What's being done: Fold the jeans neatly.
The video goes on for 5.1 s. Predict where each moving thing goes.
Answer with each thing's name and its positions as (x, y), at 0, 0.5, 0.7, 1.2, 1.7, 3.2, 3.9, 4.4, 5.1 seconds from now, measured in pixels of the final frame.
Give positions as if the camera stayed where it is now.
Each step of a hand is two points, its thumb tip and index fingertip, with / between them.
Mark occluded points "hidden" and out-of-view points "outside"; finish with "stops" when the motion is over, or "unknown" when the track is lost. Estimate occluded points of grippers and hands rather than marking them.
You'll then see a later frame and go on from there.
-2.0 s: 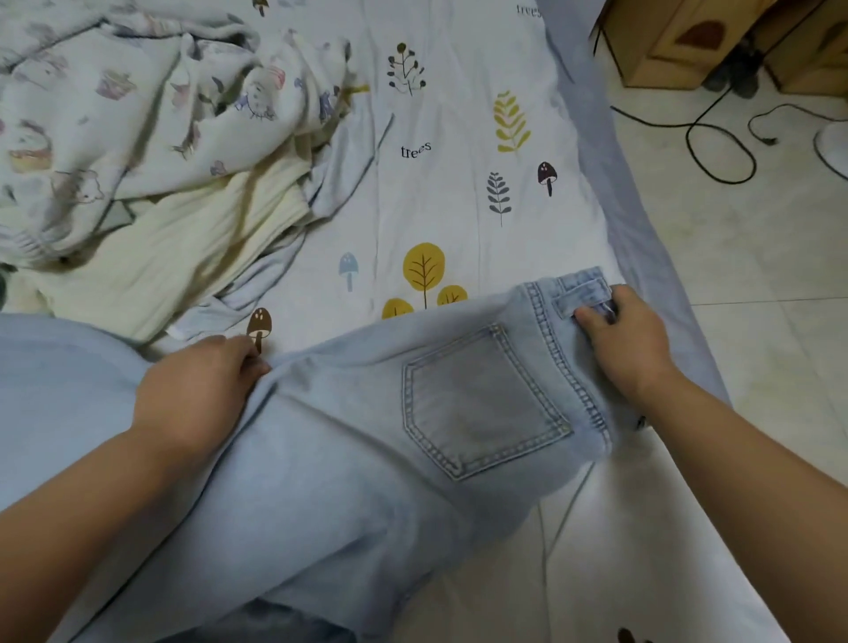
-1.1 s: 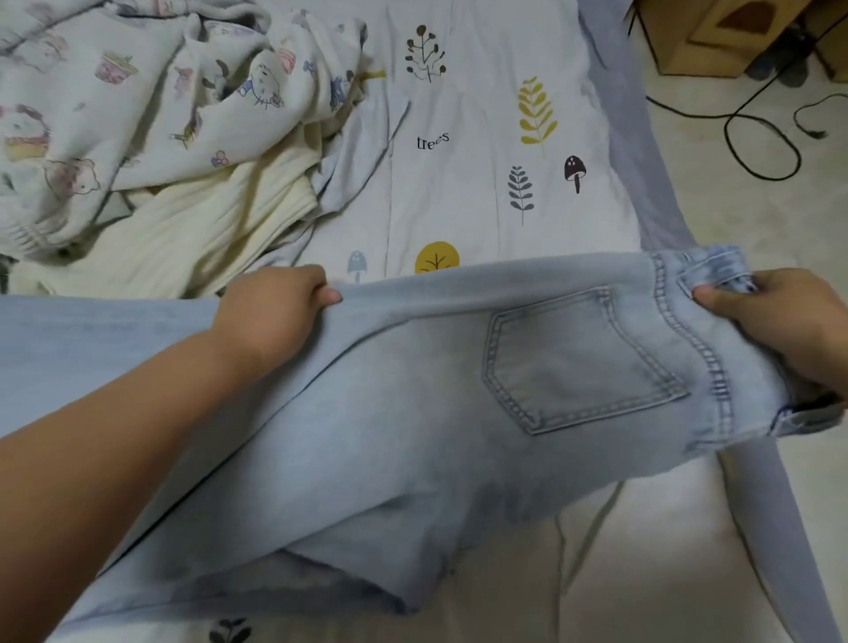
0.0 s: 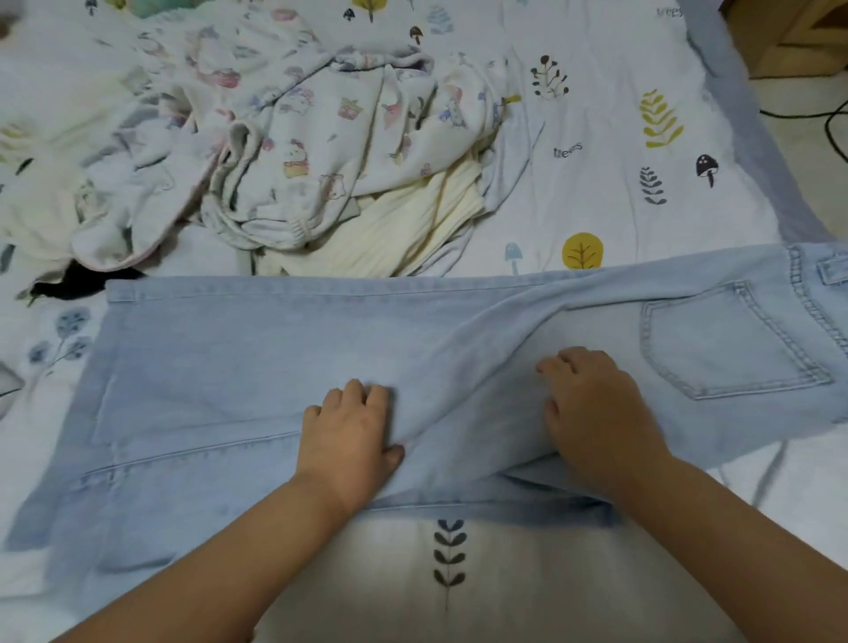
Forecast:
light blue jeans: (437, 391) (392, 381) (349, 378) (313, 382) (330, 384) (364, 408) (321, 477) (320, 469) (315, 454)
left hand: (406, 435)/(387, 388) (298, 511)/(280, 494) (210, 489)/(190, 477) (104, 296)/(70, 281) (126, 380)/(101, 413) (73, 474)/(47, 495) outside (160, 360)/(173, 326) (157, 334)/(155, 322)
right hand: (557, 398)/(545, 376) (382, 414)/(367, 400) (315, 423)/(335, 388) (338, 245)/(349, 254) (282, 502)/(292, 429) (432, 541)/(442, 496) (315, 605)/(319, 545) (391, 368)/(393, 358) (393, 312)/(414, 296)

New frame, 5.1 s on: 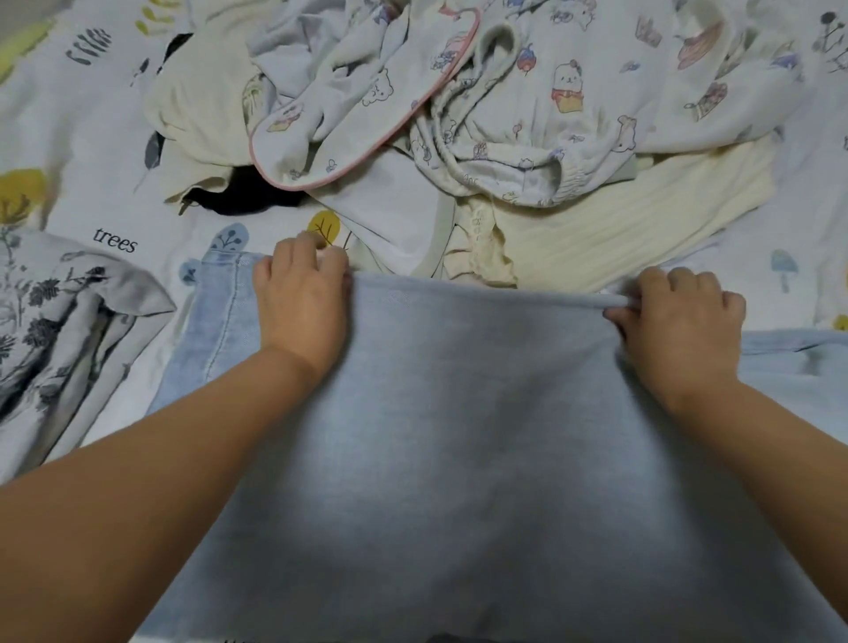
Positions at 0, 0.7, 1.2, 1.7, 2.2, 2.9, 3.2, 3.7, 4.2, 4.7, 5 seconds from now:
light blue jeans: (510, 464) (521, 482) (627, 520) outside (780, 501) (800, 512) (794, 506) (760, 498) outside (724, 537) (639, 503)
left hand: (334, 280)/(329, 263) (220, 407)/(164, 377) (259, 413)/(277, 383) (779, 460)/(798, 410) (670, 496)/(659, 437) (718, 549)/(667, 457) outside/(805, 471) (824, 571)/(786, 478) outside (576, 463)/(558, 407) (499, 458)/(442, 424)
right hand: (619, 310)/(651, 296) (546, 447)/(540, 392) (629, 511)/(600, 475) outside/(821, 484) (757, 469)/(782, 435) (772, 557)/(736, 504) outside outside outside outside/(663, 615) (757, 550)/(812, 482)

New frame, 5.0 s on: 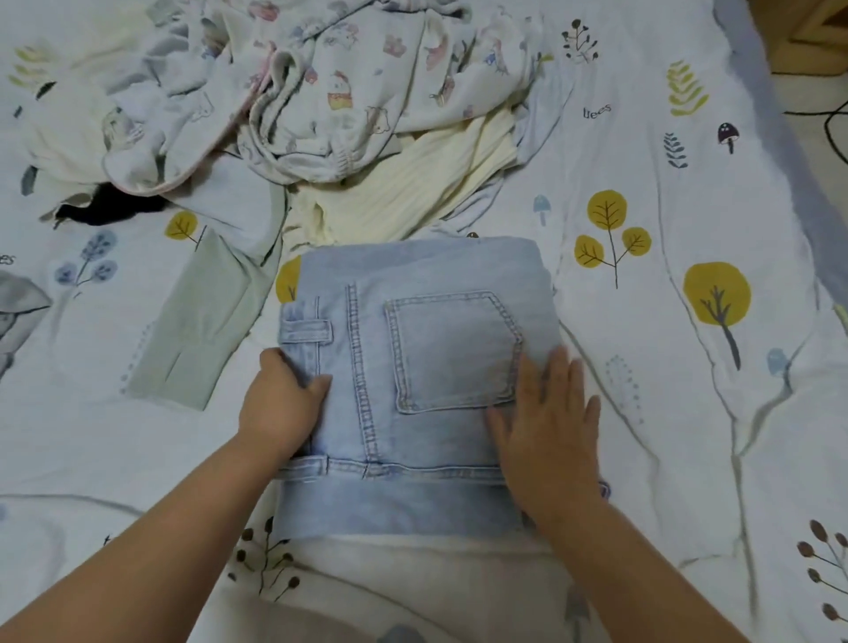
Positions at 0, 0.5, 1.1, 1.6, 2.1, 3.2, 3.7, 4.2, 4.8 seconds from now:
light blue jeans: (424, 384) (421, 385) (361, 415) outside outside outside outside outside outside
left hand: (324, 373)/(281, 357) (331, 367)/(312, 376) (217, 379)/(163, 386) outside outside outside outside outside unknown
right hand: (495, 396)/(530, 343) (506, 384)/(548, 378) (460, 368)/(483, 331) outside outside outside outside outside unknown

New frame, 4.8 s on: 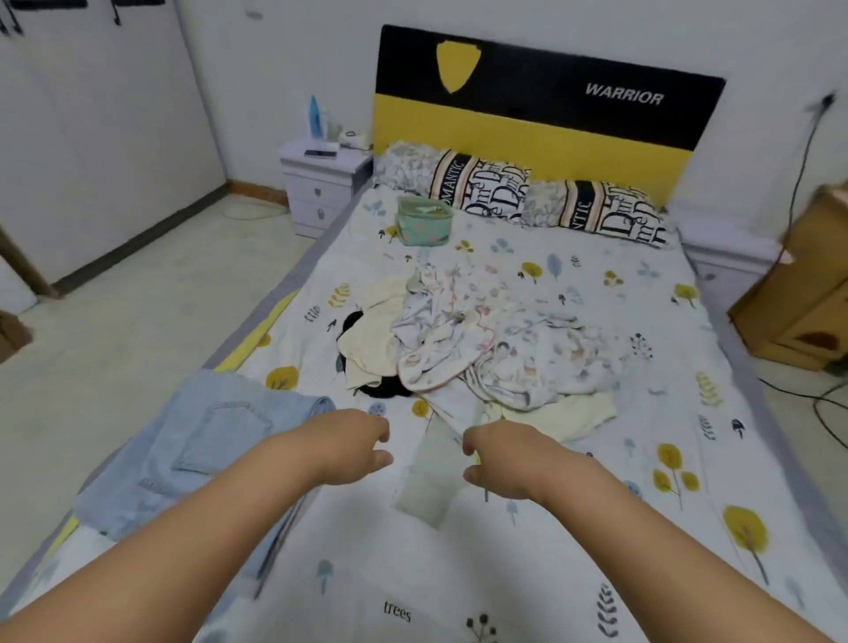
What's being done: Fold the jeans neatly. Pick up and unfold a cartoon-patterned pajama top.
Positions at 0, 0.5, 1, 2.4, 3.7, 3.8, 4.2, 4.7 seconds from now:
cartoon-patterned pajama top with pink trim: (450, 325) (450, 325) (450, 325) (530, 332) (617, 333) (625, 343) (670, 378) (652, 415)
left hand: (394, 448)/(388, 429) (534, 421)/(522, 411) (486, 400)/(481, 394) (553, 295)/(554, 302) (581, 22)/(596, 58) (610, 60)/(633, 74) (669, 147)/(611, 187) (627, 228)/(617, 219)
right hand: (465, 462)/(467, 446) (620, 434)/(611, 425) (572, 405)/(562, 399) (545, 312)/(530, 305) outside outside outside outside

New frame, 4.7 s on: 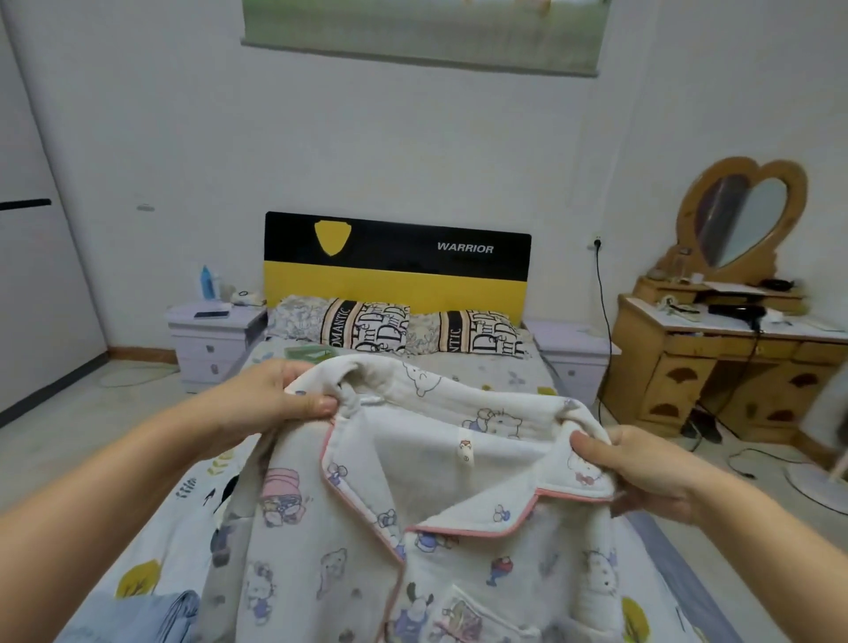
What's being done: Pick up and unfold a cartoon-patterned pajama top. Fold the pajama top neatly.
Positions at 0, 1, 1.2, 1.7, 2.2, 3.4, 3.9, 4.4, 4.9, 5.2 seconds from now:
cartoon-patterned pajama top with pink trim: (424, 544) (411, 575) (418, 575) (445, 571) (416, 619) outside outside outside (383, 634) outside
left hand: (346, 418)/(346, 409) (313, 462)/(291, 464) (304, 443)/(276, 450) (343, 445)/(319, 455) (357, 549)/(358, 552) outside/(369, 608) (296, 640)/(291, 610) (265, 594)/(258, 610) (341, 577)/(346, 582) outside
right hand: (559, 446)/(563, 467) (535, 453)/(544, 464) (546, 459)/(562, 467) (530, 448)/(557, 454) (475, 556)/(483, 561) outside outside/(397, 626) outside outside outside

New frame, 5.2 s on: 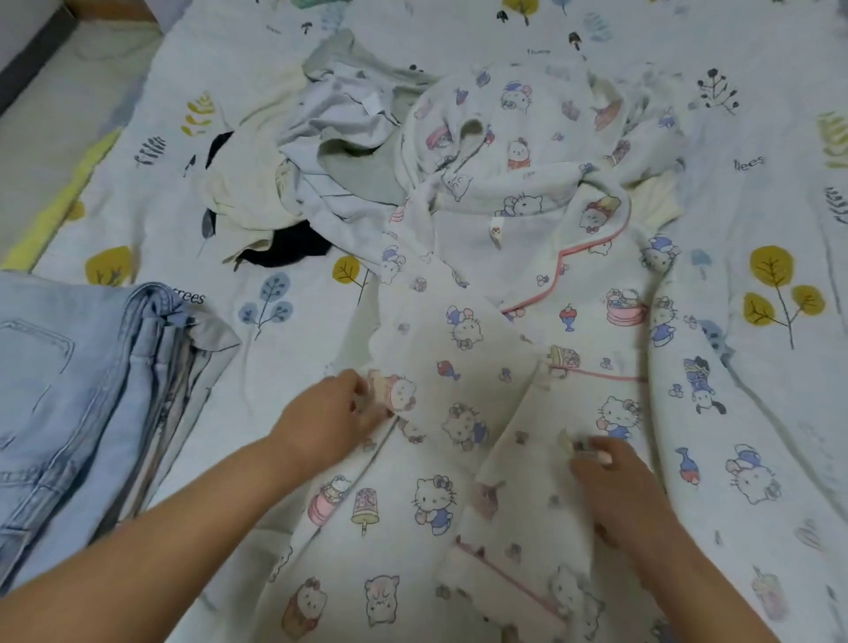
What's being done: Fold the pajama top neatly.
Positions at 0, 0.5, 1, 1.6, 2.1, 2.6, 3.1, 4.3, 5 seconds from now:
cartoon-patterned pajama top with pink trim: (504, 424) (496, 414) (500, 407) (497, 407) (488, 410) (521, 431) (537, 444) (498, 433) (512, 417)
left hand: (387, 409)/(366, 395) (310, 391)/(301, 375) (370, 324)/(362, 343) (467, 395)/(459, 349) (520, 469)/(523, 412) (682, 490)/(684, 505) (521, 399)/(532, 416) (377, 440)/(382, 420) (362, 427)/(362, 411)
right hand: (573, 449)/(571, 436) (473, 478)/(490, 393) (570, 463)/(604, 441) (628, 507)/(617, 455) (594, 513)/(601, 468) (844, 511)/outside (568, 480)/(553, 442) (682, 400)/(682, 400) (684, 312)/(717, 310)

